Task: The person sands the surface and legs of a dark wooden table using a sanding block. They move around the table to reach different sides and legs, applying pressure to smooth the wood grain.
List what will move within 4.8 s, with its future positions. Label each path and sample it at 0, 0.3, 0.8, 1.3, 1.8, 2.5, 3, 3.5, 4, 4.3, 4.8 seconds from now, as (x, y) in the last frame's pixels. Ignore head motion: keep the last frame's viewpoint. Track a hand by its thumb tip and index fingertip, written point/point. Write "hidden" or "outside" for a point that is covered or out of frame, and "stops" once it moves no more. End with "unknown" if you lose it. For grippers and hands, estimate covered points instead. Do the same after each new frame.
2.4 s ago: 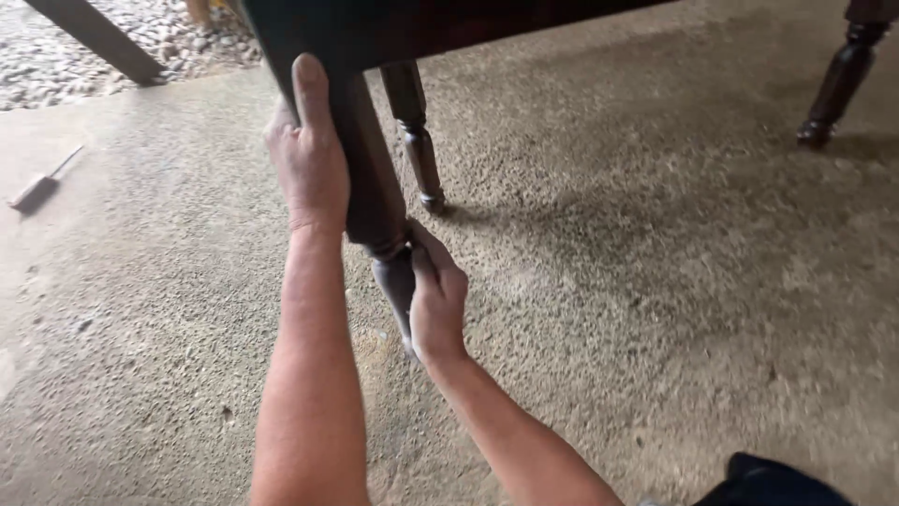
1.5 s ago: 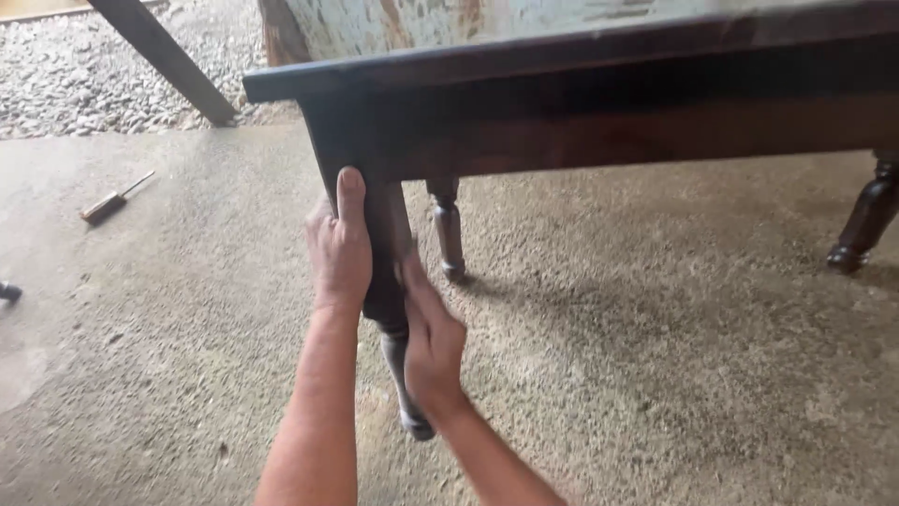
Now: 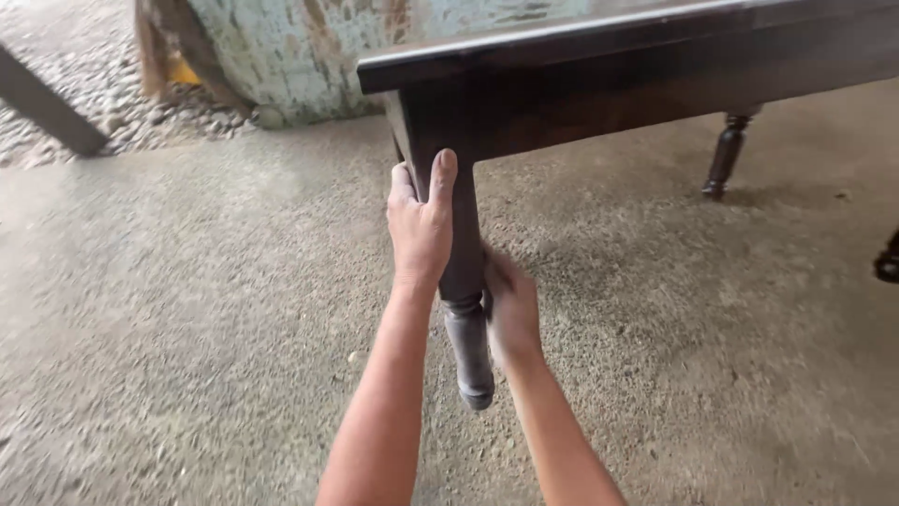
dark wooden table: (632, 70) (643, 70) (609, 53) (635, 30) (630, 51) (616, 63) (595, 56) (615, 56) (612, 48) (615, 40) (604, 45)
grey sanding pad: (487, 274) (457, 211) (447, 259) (416, 207) (407, 135) (405, 178) (370, 151) (390, 154) (401, 159) (422, 265) (418, 291)
left hand: (441, 157)/(432, 170) (444, 171)/(443, 168) (441, 180)/(437, 186) (406, 219)/(458, 214) (411, 221)/(462, 223) (414, 225)/(466, 247) (414, 228)/(465, 248) (416, 233)/(468, 246) (410, 234)/(459, 243) (420, 230)/(468, 255) (410, 232)/(464, 244)
right hand: (489, 263)/(473, 241) (466, 262)/(469, 226) (454, 265)/(459, 232) (414, 223)/(402, 195) (405, 198)/(398, 170) (398, 207)/(387, 180) (373, 197)/(361, 165) (392, 208)/(380, 176) (400, 206)/(387, 173) (414, 269)/(408, 244) (416, 293)/(407, 267)

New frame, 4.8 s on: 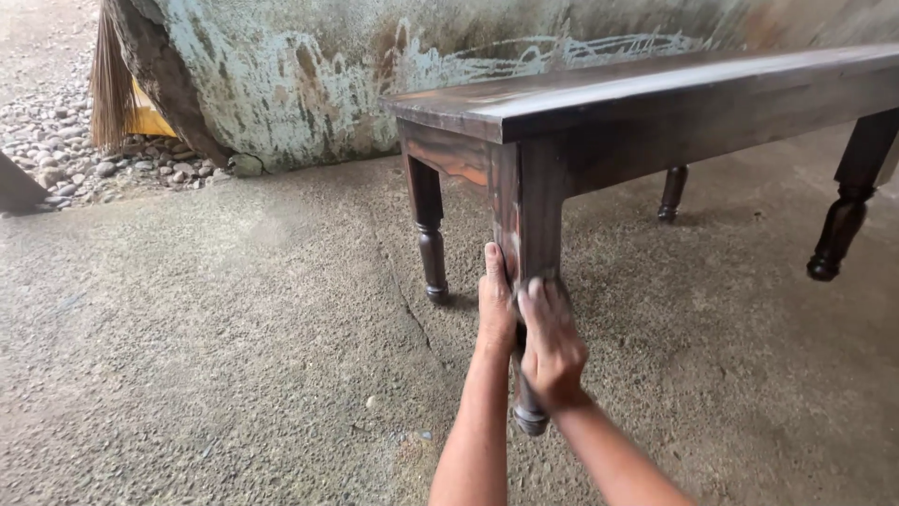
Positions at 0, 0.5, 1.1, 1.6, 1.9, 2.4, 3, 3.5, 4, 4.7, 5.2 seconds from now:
dark wooden table: (646, 91) (655, 91) (662, 115) (679, 146) (695, 153) (685, 150) stops
grey sanding pad: (542, 299) (546, 297) (530, 235) (539, 240) (552, 257) (569, 300) (484, 145) (408, 196) (473, 193) (483, 247) (531, 285)
left hand: (488, 252)/(530, 261) (493, 249)/(535, 262) (524, 308)/(536, 307) (569, 370)/(528, 330) (575, 378)/(536, 333) (551, 380)/(530, 339) (550, 209)/(520, 163) (403, 204)/(391, 178) (480, 192)/(460, 161) (512, 229)/(504, 229) (522, 262)/(533, 257)
right hand: (538, 302)/(531, 279) (539, 299)/(534, 274) (515, 252)/(514, 238) (536, 298)/(517, 273) (549, 305)/(535, 279) (562, 346)/(544, 324) (556, 72)/(516, 78) (648, 134)/(664, 107) (635, 152)/(641, 162) (574, 114)/(572, 102) (559, 129)/(547, 119)

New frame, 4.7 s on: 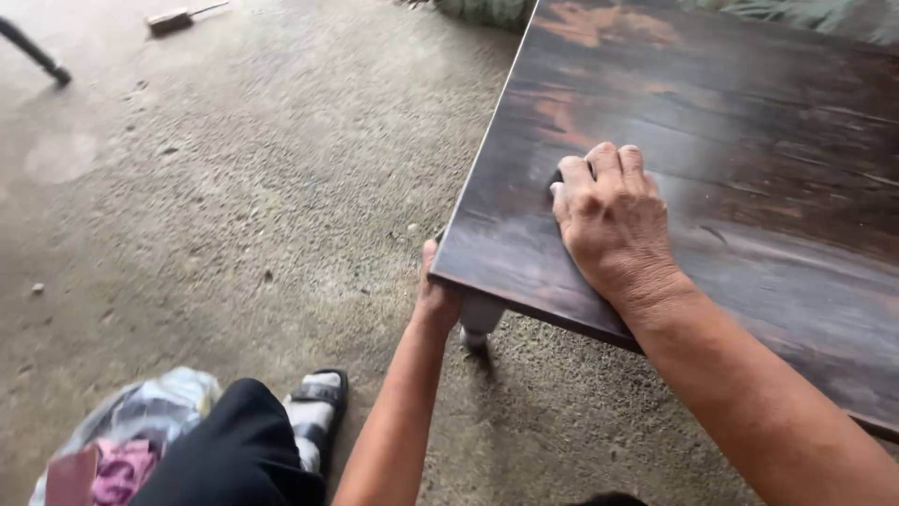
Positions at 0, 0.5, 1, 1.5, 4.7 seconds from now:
grey sanding pad: (438, 242) (444, 296) (453, 277) (428, 278) (457, 293)
left hand: (466, 246)/(482, 238) (445, 276)/(474, 277) (434, 293)/(456, 275) (424, 294)/(444, 273) (459, 293)/(474, 276)
right hand: (559, 189)/(570, 174) (543, 192)/(547, 174) (589, 204)/(602, 199) (611, 228)/(626, 222) (661, 223)/(657, 221)

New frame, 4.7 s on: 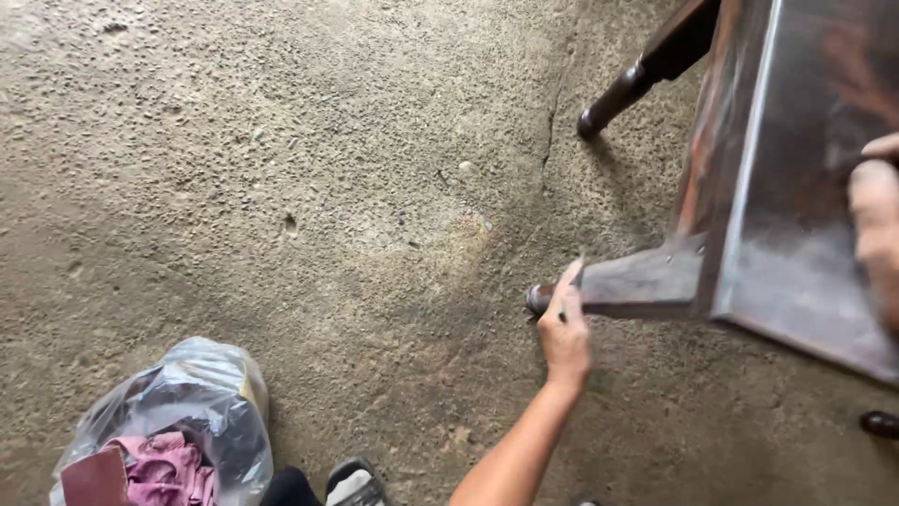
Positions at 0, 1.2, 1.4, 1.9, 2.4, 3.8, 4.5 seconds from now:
grey sanding pad: (575, 285) (761, 17) outside (863, 109) (863, 139) (769, 192) (522, 250)
left hand: (581, 288)/(592, 262) outside outside (871, 95)/outside (863, 130)/outside (836, 164)/(830, 170) (635, 197)/(684, 247)
right hand: (875, 204)/(859, 197) (824, 195)/(856, 154) (814, 185)/(857, 145) outside outside (678, 203)/(656, 263) (513, 272)/(515, 273)

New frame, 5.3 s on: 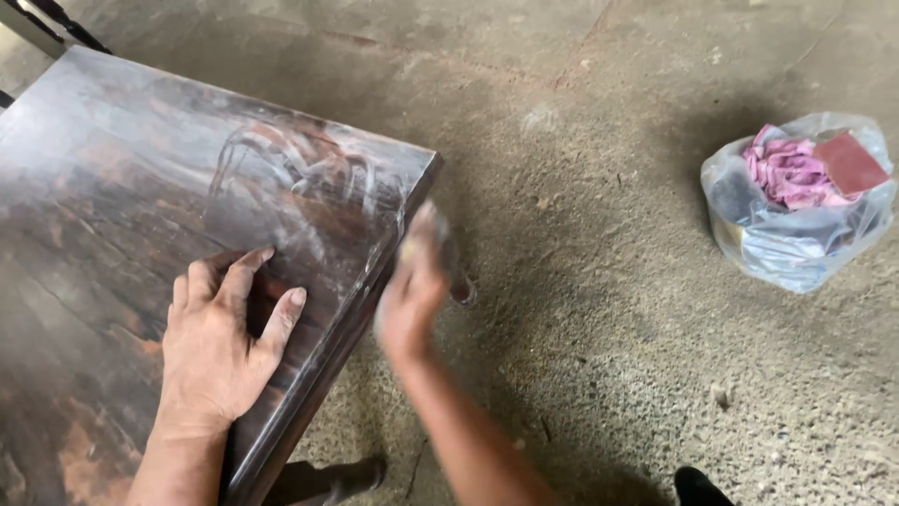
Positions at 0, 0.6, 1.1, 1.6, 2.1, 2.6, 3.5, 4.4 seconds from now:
grey sanding pad: (433, 242) (480, 307) (572, 292) stops
red sandpaper sheet with cream backing: (850, 163) (850, 163) (890, 180) (752, 247) (441, 399) (357, 476) (429, 436) (521, 155)
left hand: (299, 295)/(262, 248) (279, 276)/(257, 263) (279, 268)/(258, 254) (320, 241)/(299, 216) (494, 371)/(496, 352) (416, 398)/(434, 383) (447, 413)/(478, 413) (394, 197)/(356, 153)
right hand: (410, 234)/(410, 202) (491, 283)/(488, 270) outside (816, 139)/(826, 146) (521, 353)/(533, 354) (454, 207)/(457, 234) (476, 374)/(452, 354) (480, 228)/(499, 206)

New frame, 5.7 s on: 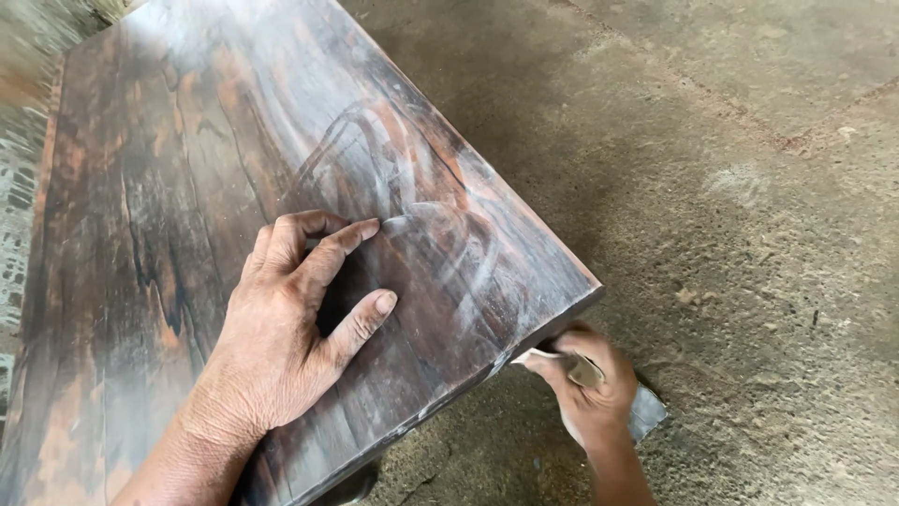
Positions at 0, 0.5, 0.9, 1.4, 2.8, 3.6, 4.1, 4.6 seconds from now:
red sandpaper sheet with cream backing: (569, 365) (579, 362) (579, 369) (583, 370) (604, 367) (599, 371) (589, 362) (584, 365)
right hand: (535, 360)/(557, 342) (539, 336)/(570, 323) (545, 341)/(573, 330) (554, 336)/(580, 327) (565, 338)/(596, 327) (567, 335)/(583, 337) (555, 325)/(573, 326) (560, 325)/(575, 328)

